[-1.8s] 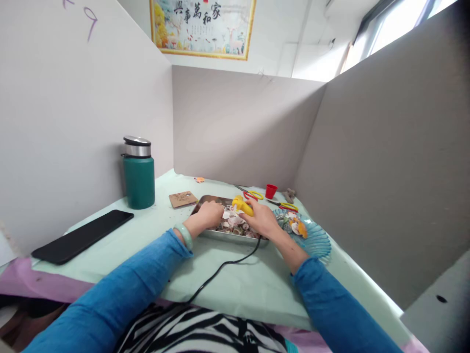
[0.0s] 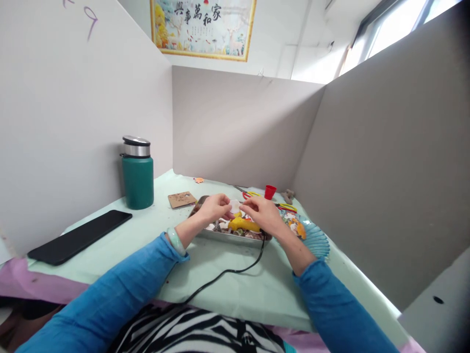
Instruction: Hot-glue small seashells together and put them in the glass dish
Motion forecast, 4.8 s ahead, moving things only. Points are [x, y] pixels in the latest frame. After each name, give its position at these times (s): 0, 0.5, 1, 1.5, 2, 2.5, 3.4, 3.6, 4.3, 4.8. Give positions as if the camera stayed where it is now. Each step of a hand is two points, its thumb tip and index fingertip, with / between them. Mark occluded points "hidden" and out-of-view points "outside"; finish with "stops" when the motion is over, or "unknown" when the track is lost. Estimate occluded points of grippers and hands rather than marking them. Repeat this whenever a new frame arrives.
left hand: [233, 208]/[230, 205] [240, 206]/[237, 202] [237, 207]/[238, 196] [236, 203]/[233, 200] [237, 204]/[235, 205] stops
right hand: [242, 206]/[244, 209] [245, 205]/[240, 203] [242, 205]/[242, 199] [241, 206]/[241, 202] [241, 206]/[240, 210] stops

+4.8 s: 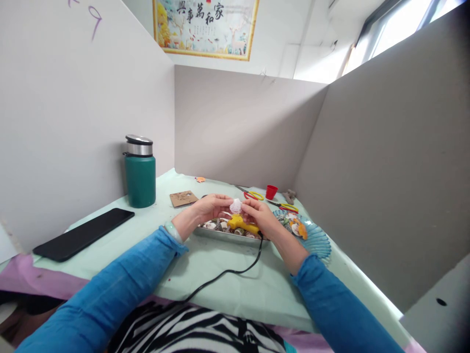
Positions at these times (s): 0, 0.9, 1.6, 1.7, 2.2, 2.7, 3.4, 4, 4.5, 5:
left hand: [234, 204]/[235, 204] [209, 222]/[211, 221] [228, 204]/[224, 204] [231, 204]/[226, 203] [234, 206]/[233, 206] [233, 203]/[230, 204] [234, 208]/[239, 204] [235, 211]/[242, 201] [236, 205]/[235, 206] [236, 206]/[235, 208]
right hand: [242, 206]/[243, 209] [240, 207]/[242, 212] [243, 221]/[245, 228] [240, 218]/[243, 221] [239, 210]/[242, 212] [239, 208]/[239, 213] [239, 211]/[238, 213] [236, 216]/[235, 202] [235, 215]/[237, 205] [233, 218]/[239, 209]

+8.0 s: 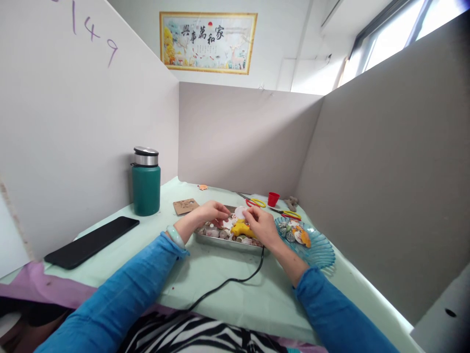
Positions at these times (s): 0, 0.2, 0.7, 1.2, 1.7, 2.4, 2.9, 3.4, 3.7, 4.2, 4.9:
yellow hot glue gun: [242, 228] [242, 228] [242, 228] [242, 228] [242, 228] [242, 228] [242, 228] [242, 228] [245, 227] [256, 201] [266, 196]
white seashell: [240, 212] [239, 214] [238, 215] [238, 216] [238, 215] [238, 216] [238, 216] [235, 214] [229, 210] [222, 204] hidden
left hand: [231, 219]/[231, 218] [222, 222]/[223, 219] [217, 218]/[224, 212] [225, 235]/[227, 234] [211, 236]/[217, 230] [219, 240]/[223, 239] [219, 221]/[221, 220] [238, 216]/[234, 220] [230, 210]/[227, 213] [226, 208]/[225, 205] [242, 238]/[248, 233]
right hand: [246, 212]/[246, 219] [244, 213]/[245, 220] [244, 214]/[244, 220] [243, 214]/[244, 220] [243, 214]/[245, 221] [244, 215]/[244, 221] [244, 214]/[245, 220] [241, 217]/[243, 222] [245, 237]/[251, 230] [252, 210]/[253, 208] [257, 201]/[257, 202]

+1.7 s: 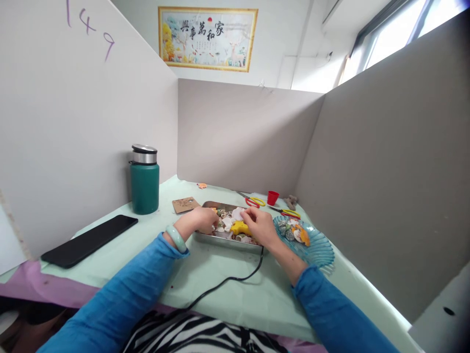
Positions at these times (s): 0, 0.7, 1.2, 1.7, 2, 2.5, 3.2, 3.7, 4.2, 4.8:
yellow hot glue gun: [240, 227] [240, 227] [240, 227] [240, 227] [243, 226] [255, 199] [265, 194] stops
white seashell: [238, 214] [238, 214] [237, 214] [235, 212] [228, 209] [222, 203] hidden hidden hidden hidden
left hand: [210, 235]/[217, 229] [218, 239]/[222, 237] [218, 219]/[220, 219] [237, 215]/[233, 218] [229, 208]/[227, 212] [226, 207]/[224, 204] [242, 236]/[248, 232] [223, 223]/[226, 220] [240, 228]/[239, 226] [228, 216]/[231, 216]
right hand: [243, 213]/[244, 219] [243, 213]/[244, 219] [244, 213]/[245, 219] [240, 216]/[242, 220] [244, 236]/[250, 229] [252, 209]/[253, 207] [257, 200]/[256, 201] [255, 202]/[259, 207] stops

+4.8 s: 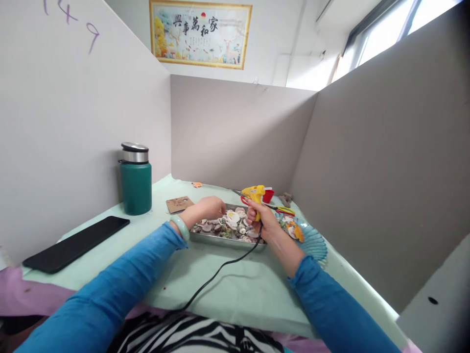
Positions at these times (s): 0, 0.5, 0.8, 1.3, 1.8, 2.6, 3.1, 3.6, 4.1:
left hand: [222, 215]/[225, 214] [216, 218]/[217, 217] [230, 215]/[235, 214] [212, 220]/[218, 219] [223, 212]/[229, 212] [214, 217]/[215, 219] [222, 218]/[229, 217] [209, 212]/[217, 215] unknown

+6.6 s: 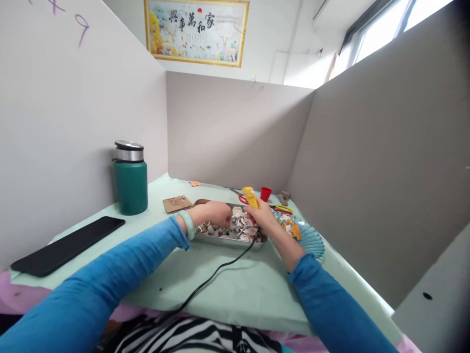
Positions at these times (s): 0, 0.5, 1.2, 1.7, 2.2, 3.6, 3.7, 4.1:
yellow hot glue gun: [250, 197] [251, 201] [263, 191] [260, 193] [261, 191] [215, 185] [215, 189] [211, 191]
left hand: [227, 227]/[226, 224] [230, 225]/[231, 220] [255, 228]/[258, 224] [229, 231]/[231, 228] [257, 234]/[256, 231] [221, 197]/[216, 202] [220, 199]/[215, 204] [216, 201]/[211, 205]
right hand: [246, 209]/[248, 207] [252, 211]/[252, 211] [258, 200]/[258, 200] [255, 200]/[256, 201] [255, 199]/[256, 199] [218, 226]/[219, 205] [215, 234]/[214, 207] [214, 229]/[210, 220]

